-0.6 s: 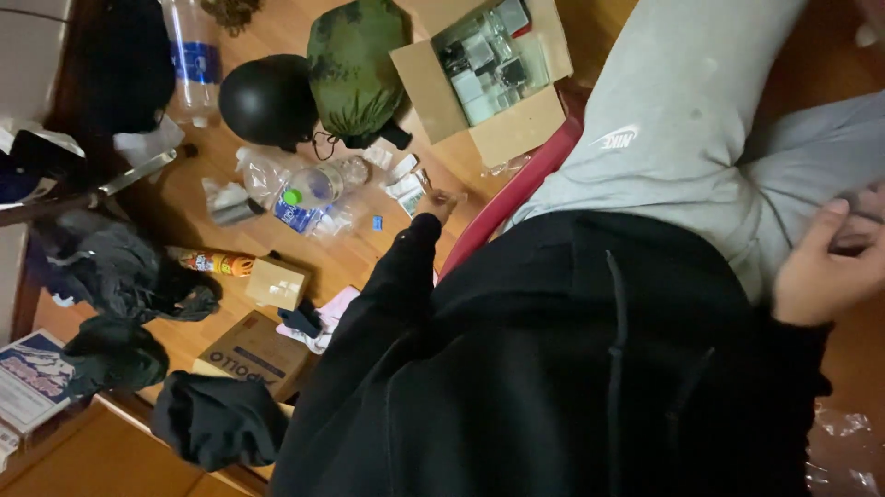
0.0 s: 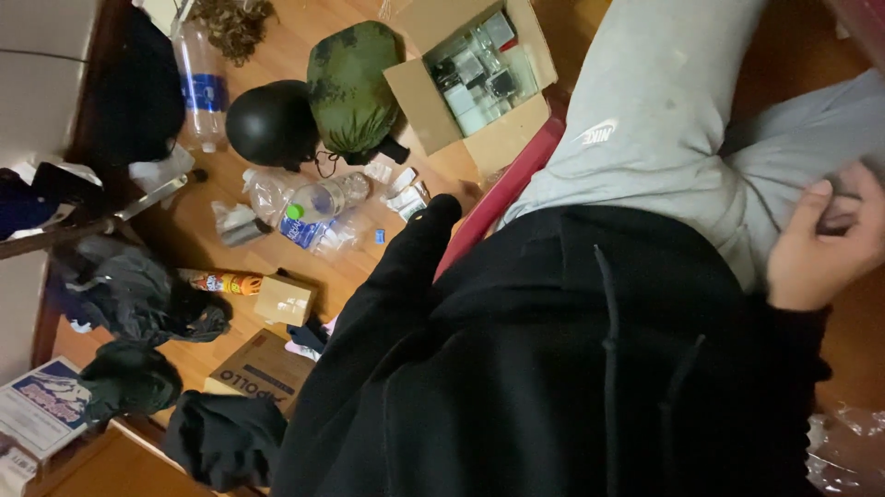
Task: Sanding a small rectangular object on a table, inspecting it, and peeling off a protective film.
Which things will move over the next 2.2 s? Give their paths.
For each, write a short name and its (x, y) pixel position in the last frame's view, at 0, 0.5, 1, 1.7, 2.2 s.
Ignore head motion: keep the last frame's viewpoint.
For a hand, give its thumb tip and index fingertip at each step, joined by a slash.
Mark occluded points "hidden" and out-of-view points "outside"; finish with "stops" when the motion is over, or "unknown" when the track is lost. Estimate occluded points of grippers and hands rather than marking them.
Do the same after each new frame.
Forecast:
small clear rectangular plastic case: (463, 108) (463, 108) (463, 108) (482, 83) (496, 65)
left hand: (479, 202)/(482, 203) (477, 211)/(474, 211) (476, 134)/(467, 132) (499, 80)/(486, 86) (504, 81)/(497, 79)
right hand: (822, 190)/(852, 165) (832, 195)/(852, 177) (829, 224)/(849, 210) (837, 255)/(874, 278) (823, 245)/(843, 231)

